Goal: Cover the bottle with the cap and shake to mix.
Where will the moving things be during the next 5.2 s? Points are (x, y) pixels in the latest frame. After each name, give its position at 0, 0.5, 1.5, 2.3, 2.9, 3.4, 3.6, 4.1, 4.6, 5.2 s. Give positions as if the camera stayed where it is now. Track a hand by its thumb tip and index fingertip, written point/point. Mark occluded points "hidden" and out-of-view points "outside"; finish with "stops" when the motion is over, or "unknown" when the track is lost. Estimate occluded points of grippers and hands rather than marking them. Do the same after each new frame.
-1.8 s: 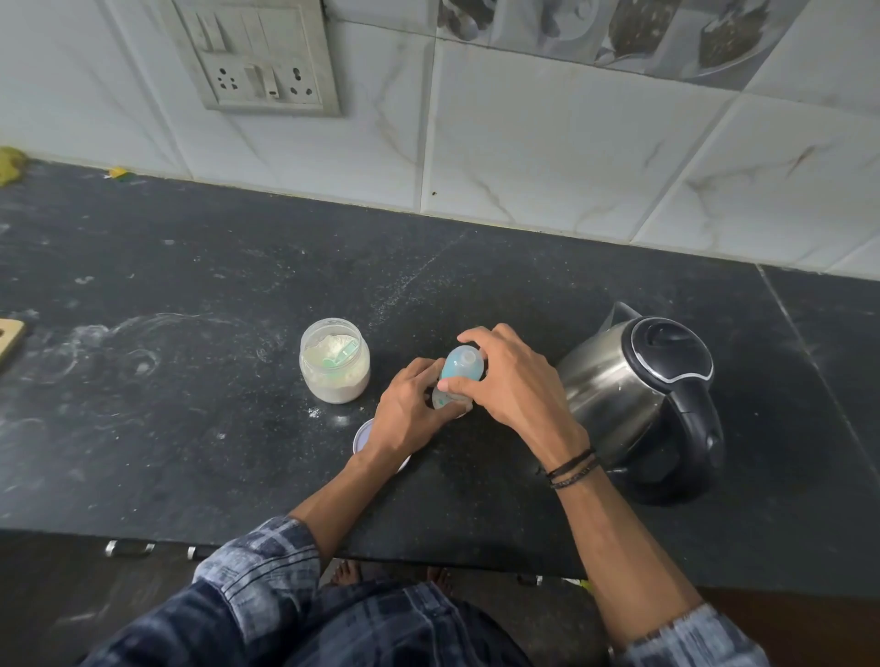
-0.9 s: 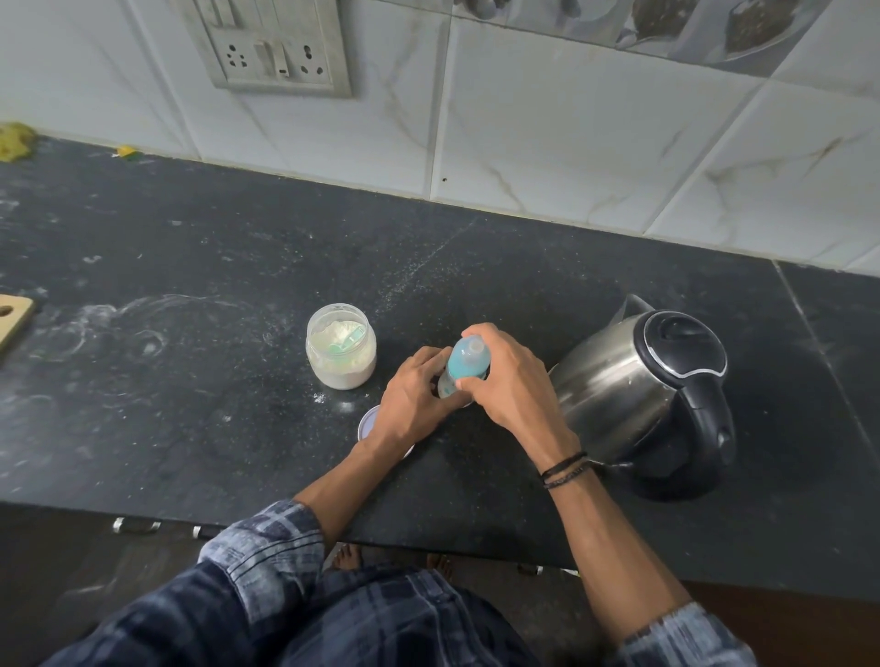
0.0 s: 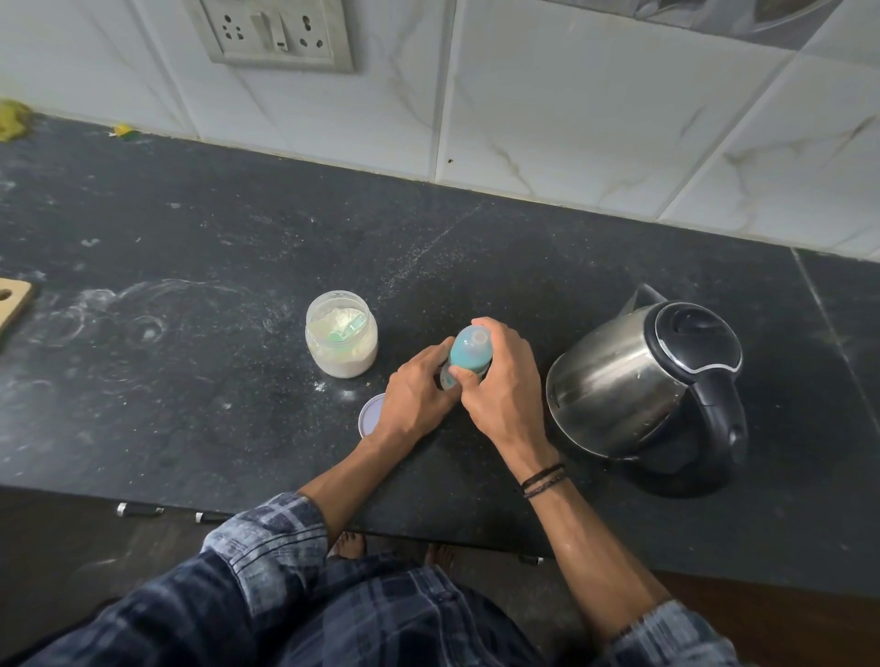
baby bottle with teal collar and clear cap: (467, 356) (468, 355) (558, 288) (565, 305) (552, 306) (493, 323) (570, 294) (495, 323) (552, 305) (547, 328)
left hand: (467, 376)/(467, 349) (463, 375)/(465, 355) (421, 398)/(412, 377) (423, 397)/(413, 378) (422, 397)/(413, 381) (412, 393)/(416, 390) (407, 393)/(413, 393) (405, 394)/(412, 394) (408, 388)/(409, 389) (409, 387)/(407, 392)
right hand: (457, 377)/(477, 327) (457, 370)/(479, 329) (499, 314)/(619, 229) (525, 312)/(627, 251) (508, 305)/(624, 259) (476, 314)/(558, 257) (529, 284)/(640, 264) (475, 310)/(554, 257) (525, 287)/(608, 259) (531, 316)/(624, 272)

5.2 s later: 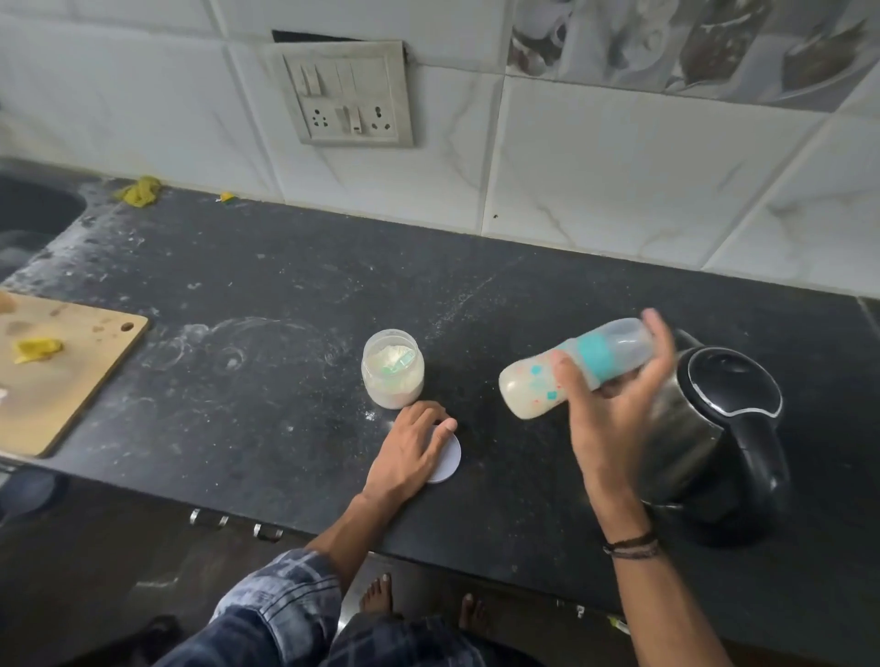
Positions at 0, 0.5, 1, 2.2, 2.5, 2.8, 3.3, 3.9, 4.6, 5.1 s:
baby bottle with teal collar and clear cap: (577, 366) (626, 335) (641, 321) (657, 324) (646, 324) (616, 326) (558, 343) (565, 329) (589, 331) (551, 335)
right hand: (562, 354)/(651, 317) (635, 305)/(727, 300) (630, 298)/(713, 301) (645, 300)/(732, 307) (641, 301)/(720, 305) (610, 304)/(687, 299) (558, 324)/(630, 294) (548, 311)/(647, 266) (570, 312)/(669, 281) (543, 314)/(627, 279)

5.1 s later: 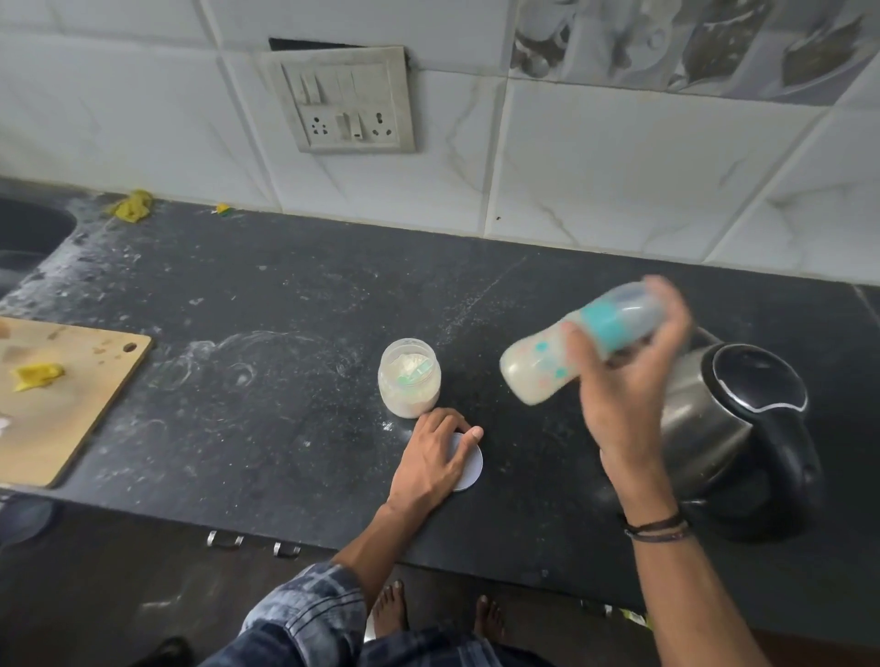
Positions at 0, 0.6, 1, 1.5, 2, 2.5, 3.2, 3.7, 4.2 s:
baby bottle with teal collar and clear cap: (583, 341) (636, 333) (591, 345) (676, 330) (609, 341) (650, 330) (625, 332) (722, 343) (616, 345)
right hand: (574, 321)/(657, 282) (620, 316)/(718, 296) (577, 329)/(665, 283) (654, 315)/(758, 314) (596, 323)/(680, 282) (646, 302)/(736, 293) (626, 310)/(716, 272) (701, 328)/(810, 335) (607, 328)/(705, 289)

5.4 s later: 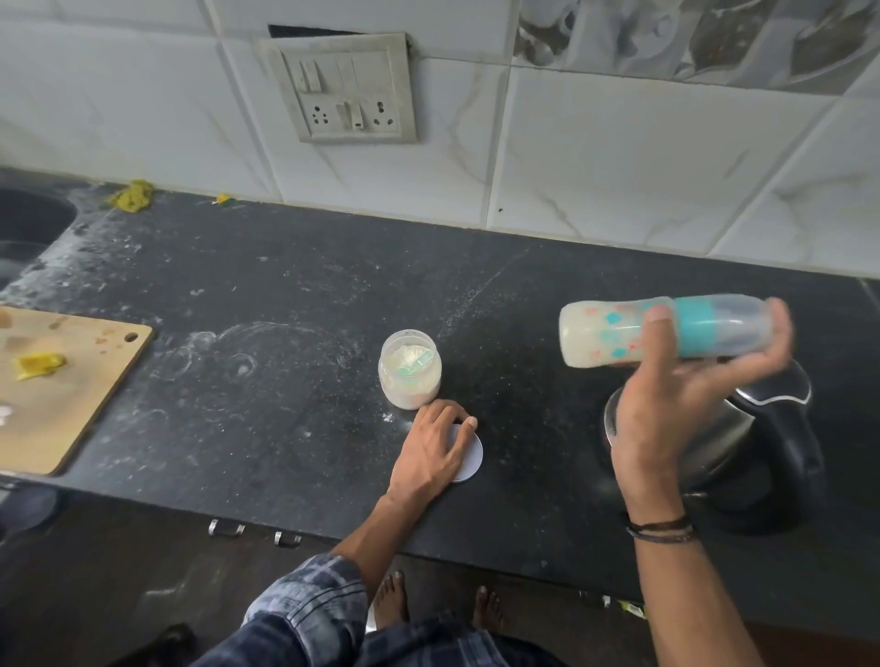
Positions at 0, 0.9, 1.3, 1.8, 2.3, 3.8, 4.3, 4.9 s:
baby bottle with teal collar and clear cap: (664, 330) (715, 333) (678, 344) (610, 357) (651, 359) (622, 344) (665, 330) (639, 339)
right hand: (650, 313)/(745, 305) (694, 320)/(799, 317) (663, 325)/(759, 312) (593, 342)/(682, 300) (635, 344)/(734, 323) (614, 327)/(716, 292) (653, 312)/(753, 298) (626, 322)/(716, 294)

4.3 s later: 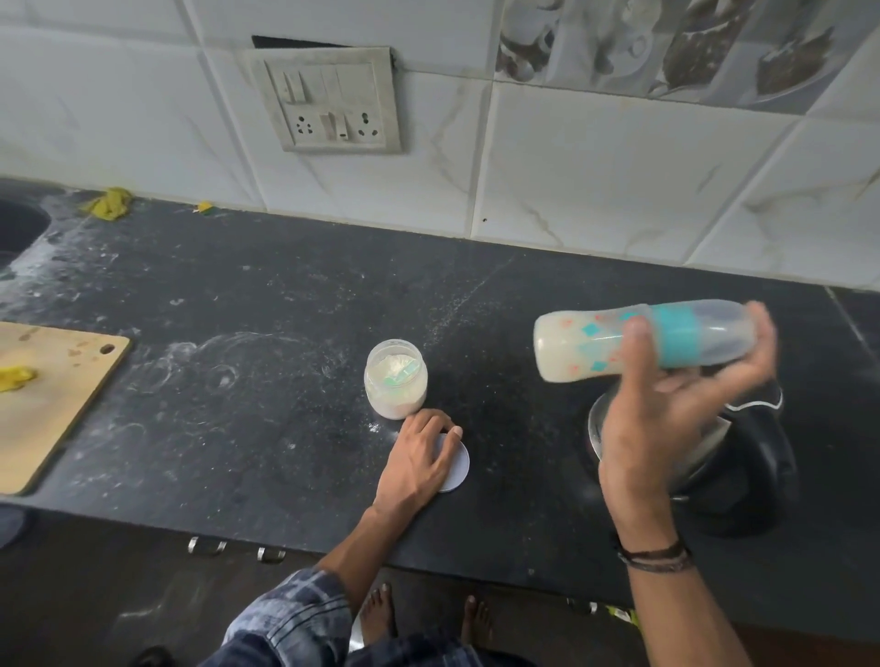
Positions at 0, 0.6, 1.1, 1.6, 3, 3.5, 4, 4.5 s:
baby bottle with teal collar and clear cap: (643, 340) (620, 349) (610, 341) (647, 351) (622, 346) (565, 359) (518, 391) (510, 410)
right hand: (632, 323)/(726, 308) (606, 332)/(691, 305) (596, 319)/(694, 284) (637, 332)/(726, 311) (613, 328)/(695, 302) (553, 340)/(623, 296) (495, 396)/(527, 342) (491, 420)/(520, 373)

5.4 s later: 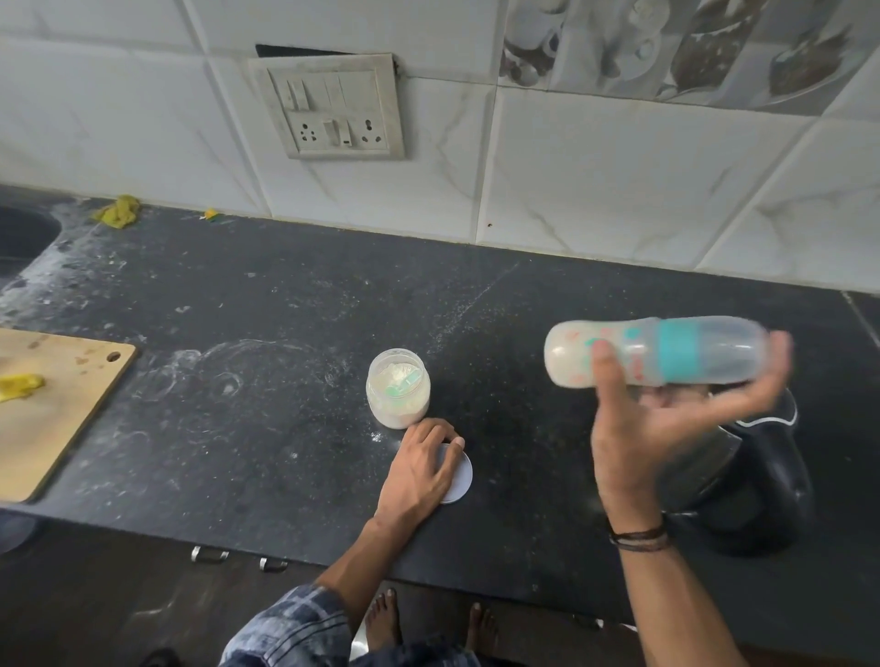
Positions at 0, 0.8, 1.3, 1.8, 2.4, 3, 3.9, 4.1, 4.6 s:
baby bottle with teal collar and clear cap: (653, 352) (591, 358) (703, 373) (584, 376) (590, 366) (684, 363) (648, 369) (576, 378) (645, 364)
right hand: (594, 344)/(741, 333) (564, 351)/(681, 302) (643, 358)/(776, 358) (559, 367)/(664, 323) (567, 354)/(678, 313) (648, 351)/(778, 348) (629, 353)/(734, 346) (564, 364)/(652, 316) (624, 351)/(724, 340)

